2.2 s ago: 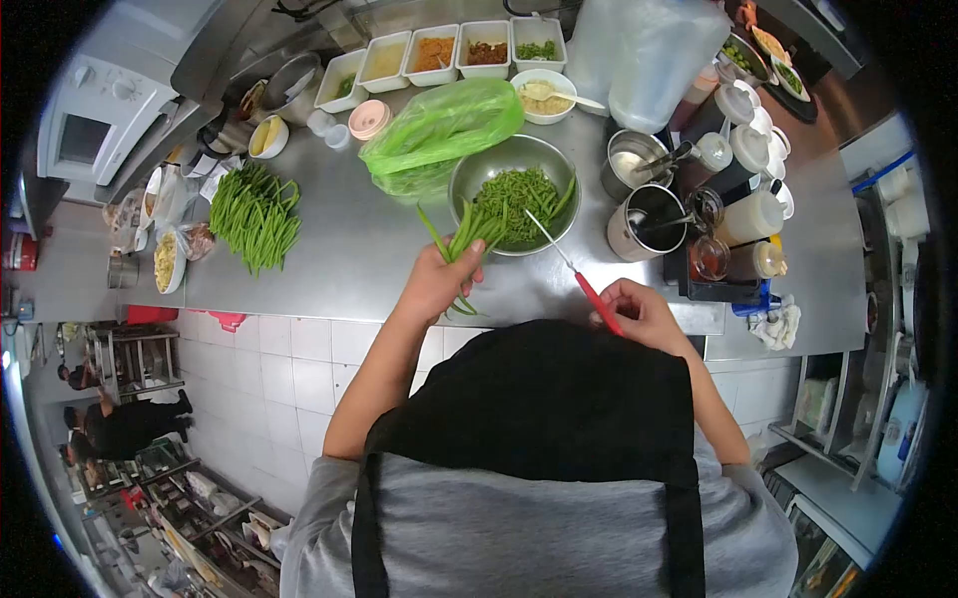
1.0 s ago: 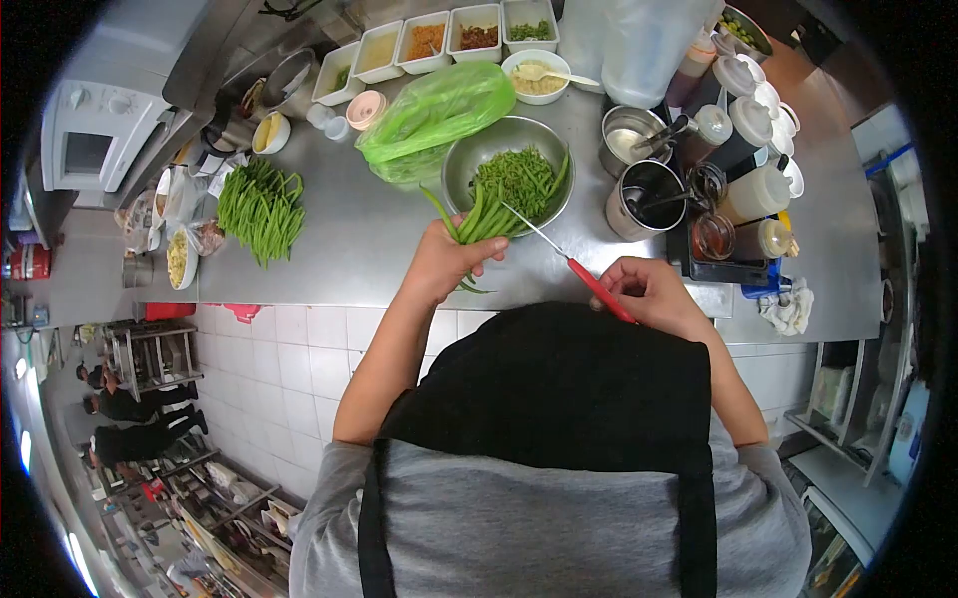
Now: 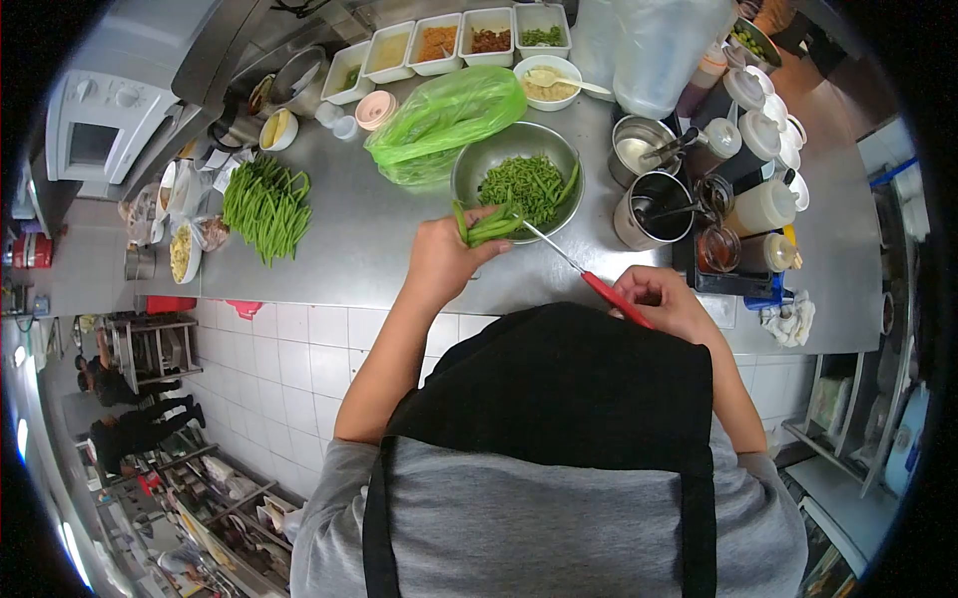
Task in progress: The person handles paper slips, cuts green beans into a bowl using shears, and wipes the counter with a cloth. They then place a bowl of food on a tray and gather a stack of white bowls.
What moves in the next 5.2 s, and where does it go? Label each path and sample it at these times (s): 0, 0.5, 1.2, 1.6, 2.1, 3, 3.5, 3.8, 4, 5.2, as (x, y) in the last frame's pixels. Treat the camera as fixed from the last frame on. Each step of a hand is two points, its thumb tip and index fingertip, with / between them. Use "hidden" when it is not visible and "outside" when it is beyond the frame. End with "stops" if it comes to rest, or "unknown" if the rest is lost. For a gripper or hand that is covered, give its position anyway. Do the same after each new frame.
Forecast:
bunch of green beans: (485, 227) (483, 238) (493, 227) (483, 216) (481, 211) (500, 230) (445, 194) (437, 197) (470, 218) (443, 233)
red-handled kitchen shears: (587, 277) (584, 276) (577, 262) (582, 255) (568, 269) (569, 239) (621, 304) (590, 278) (557, 271) (502, 336)
left hand: (503, 249)/(487, 214) (514, 257)/(520, 236) (506, 250)/(495, 236) (487, 238)/(475, 210) (482, 235)/(470, 199) (497, 263)/(491, 250) (468, 214)/(462, 185) (466, 212)/(459, 180) (470, 241)/(464, 211) (485, 228)/(463, 220)
right hand: (615, 313)/(617, 302) (620, 314)/(617, 301) (596, 296)/(609, 293) (606, 297)/(617, 291) (593, 304)/(602, 298) (594, 280)/(610, 274) (655, 329)/(665, 312) (619, 301)/(622, 284) (586, 279)/(581, 256) (476, 194)/(448, 199)

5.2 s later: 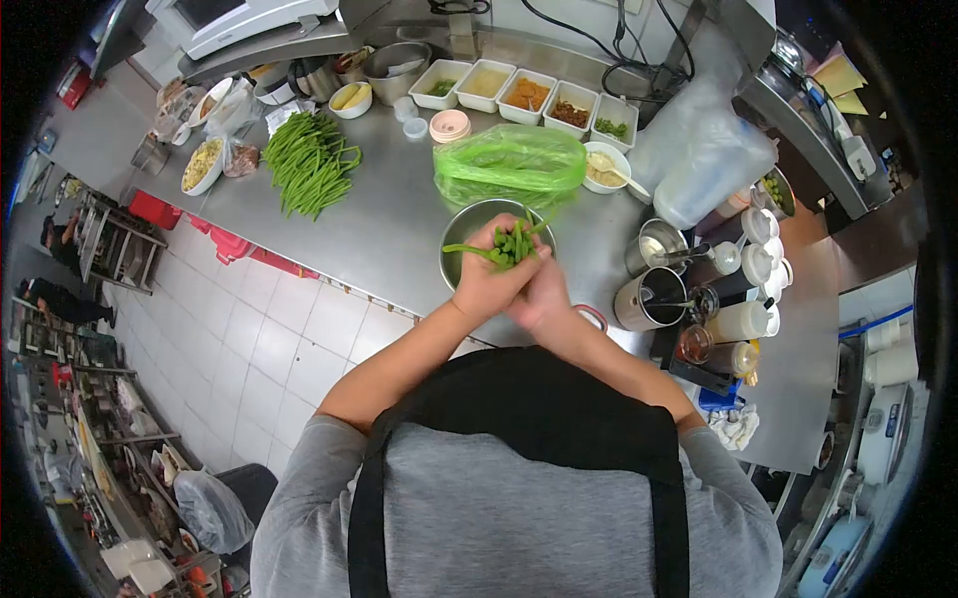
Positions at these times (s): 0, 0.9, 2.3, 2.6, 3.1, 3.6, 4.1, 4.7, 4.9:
bunch of green beans: (509, 247) (508, 249) (476, 243) (478, 250) (484, 262) (471, 273) (476, 279) (478, 263) (475, 272)
left hand: (544, 257)/(530, 244) (537, 250)/(524, 234) (498, 253)/(484, 243) (502, 268)/(491, 255) (496, 279)/(483, 264) (493, 283)/(477, 294) (496, 294)/(482, 298) (488, 289)/(467, 283) (489, 288)/(474, 280)
right hand: (532, 231)/(508, 225) (537, 245)/(514, 241) (519, 239)/(515, 211) (513, 248)/(511, 224) (524, 266)/(520, 255) (518, 281)/(521, 271) (515, 290)/(514, 291) (504, 278)/(508, 273) (494, 280)/(503, 274)

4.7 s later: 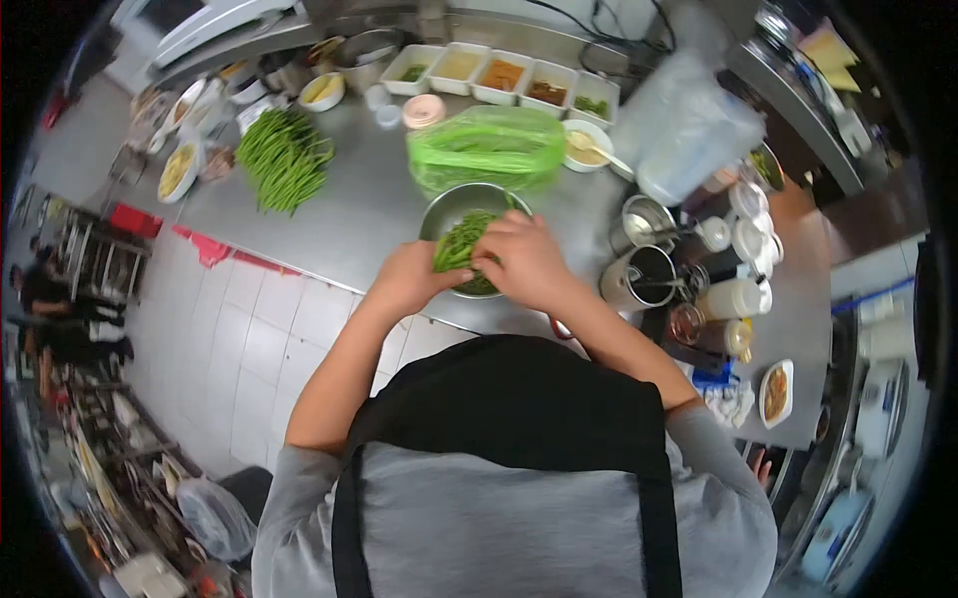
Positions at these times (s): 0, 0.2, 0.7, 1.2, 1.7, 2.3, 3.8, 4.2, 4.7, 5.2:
bunch of green beans: (455, 251) (452, 260) (419, 265) (387, 289) (287, 330) (280, 316) (341, 233) (535, 288) (621, 357) (631, 366)
left hand: (466, 277)/(445, 272) (468, 276)/(452, 268) (424, 244)/(427, 233) (394, 265)/(396, 268) (274, 306)/(282, 313) (270, 296)/(273, 300) (346, 205)/(346, 206) (541, 256)/(541, 260) (631, 329)/(632, 325) (641, 337)/(642, 333)
right hand: (482, 265)/(486, 260) (473, 267)/(482, 261) (496, 251)/(504, 234) (607, 155)/(602, 154) (469, 62)/(469, 57) (458, 44)/(465, 39) (793, 290)/(800, 280) (843, 408)/(846, 407) (791, 397)/(791, 394) (791, 419)/(793, 418)

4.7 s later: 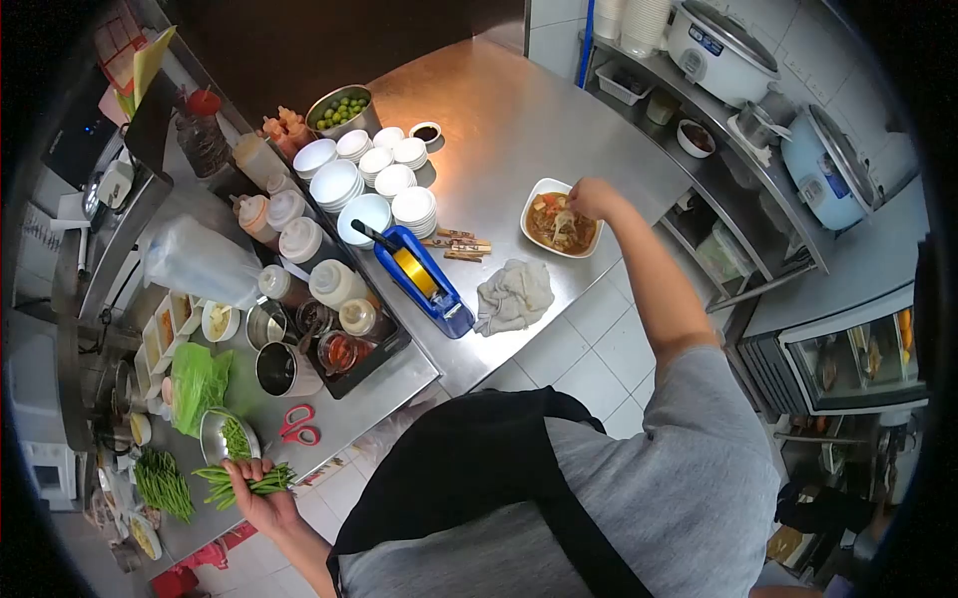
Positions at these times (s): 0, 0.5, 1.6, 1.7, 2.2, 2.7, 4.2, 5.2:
bunch of green beans: (244, 481) (249, 482) (243, 445) (244, 444) (344, 319) (487, 152) (487, 127) (489, 126)
white square bowl of stew: (561, 220) (561, 220) (561, 220) (561, 220) (561, 220) (561, 220) (487, 97) (486, 99)
white wiping cloth: (513, 296) (513, 296) (511, 298) (506, 302) (588, 174) (588, 132) (519, 63) (522, 63)
left hand: (225, 468)/(229, 462) (229, 468)/(233, 462) (221, 430)/(227, 426) (225, 426)/(230, 422) (381, 303)/(363, 301) (495, 135)/(490, 142) (491, 113)/(489, 117) (494, 113)/(491, 116)
right hand: (575, 203)/(573, 200) (602, 215)/(607, 209) (529, 282)/(533, 263) (531, 293)/(534, 280) (597, 123)/(599, 122) (573, 117)/(568, 115) (462, 91)/(456, 86) (465, 82)/(462, 80)

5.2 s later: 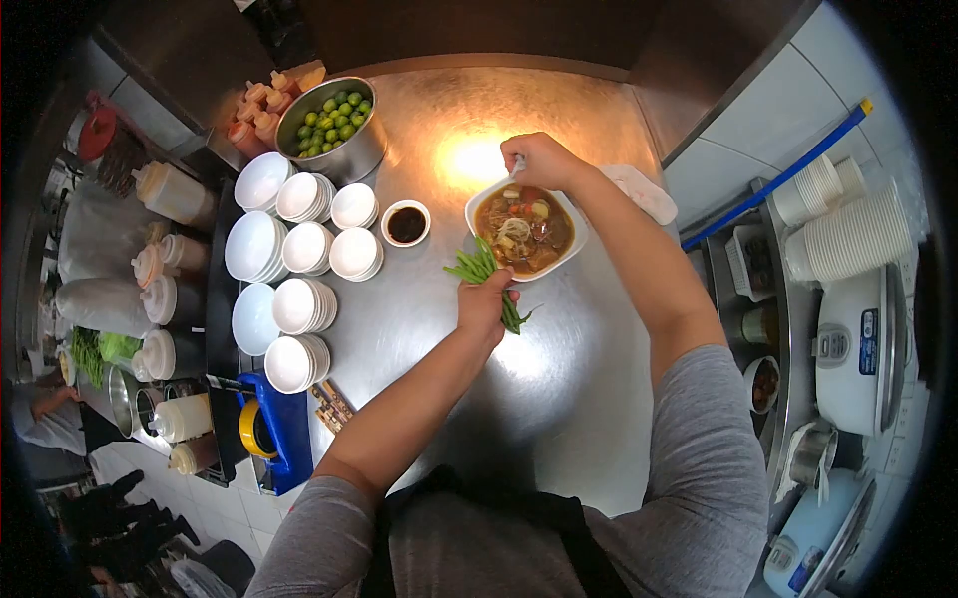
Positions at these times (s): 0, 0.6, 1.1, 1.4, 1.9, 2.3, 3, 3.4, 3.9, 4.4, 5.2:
bunch of green beans: (486, 284) (469, 310) (329, 518) (257, 562) (231, 597) (201, 576) (152, 533) (144, 527) (133, 511) (125, 496) (113, 476)
white wiping cloth: (636, 193) (631, 243) (511, 407) (404, 472) stops
wooden clothespin: hidden hidden hidden hidden hidden hidden hidden hidden (136, 391) (157, 411) (335, 520)
left hand: (511, 268)/(504, 267) (492, 293)/(485, 290) (346, 516)/(344, 508) (261, 558)/(261, 553) (220, 589)/(225, 589) (193, 572)/(197, 572) (148, 528)/(151, 529) (140, 521)/(143, 523) (130, 504)/(132, 506) (121, 488)/(124, 491) (108, 466)/(113, 469)
right hand: (520, 175)/(517, 169) (630, 271)/(631, 269) (488, 465)/(491, 452) (371, 493)/(383, 483) (214, 536)/(210, 530) (172, 485)/(172, 480) (133, 411)/(136, 401) (138, 384)/(141, 382) (138, 401)/(139, 400) (254, 488)/(260, 485) (350, 528)/(361, 527)

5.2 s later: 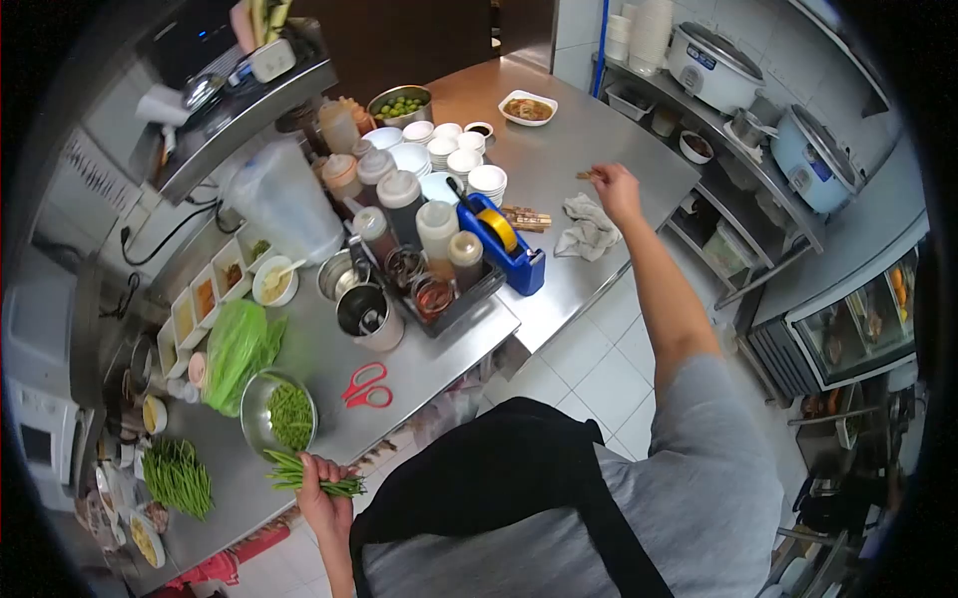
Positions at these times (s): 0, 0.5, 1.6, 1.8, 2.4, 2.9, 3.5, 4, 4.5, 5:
bunch of green beans: (313, 477) (390, 408) (460, 349) (478, 333) (513, 256) (485, 331) (471, 546) (316, 552) (252, 457) (233, 444)
white wiping cloth: (588, 229) (588, 229) (582, 212) (587, 167) (737, 300) (613, 246) (580, 252) (580, 252) hidden hidden
wooden clothespin: (587, 175) (555, 114) (525, 108) (525, 108) (525, 108) hidden hidden hidden hidden hidden
left hand: (301, 458)/(310, 462) (376, 375)/(388, 384) (456, 309)/(461, 318) (477, 291)/(481, 300) (530, 216)/(529, 223) (502, 288)/(490, 292) (476, 539)/(475, 538) (325, 547)/(321, 551) (260, 468)/(241, 465) (240, 464)/(212, 457)
right hand: (595, 179)/(598, 169) (561, 113)/(559, 110) (600, 201)/(592, 187) (570, 166)/(568, 148) (728, 265)/(730, 264) (619, 216)/(609, 216) (498, 437)/(491, 433) (360, 433)/(349, 425) unknown

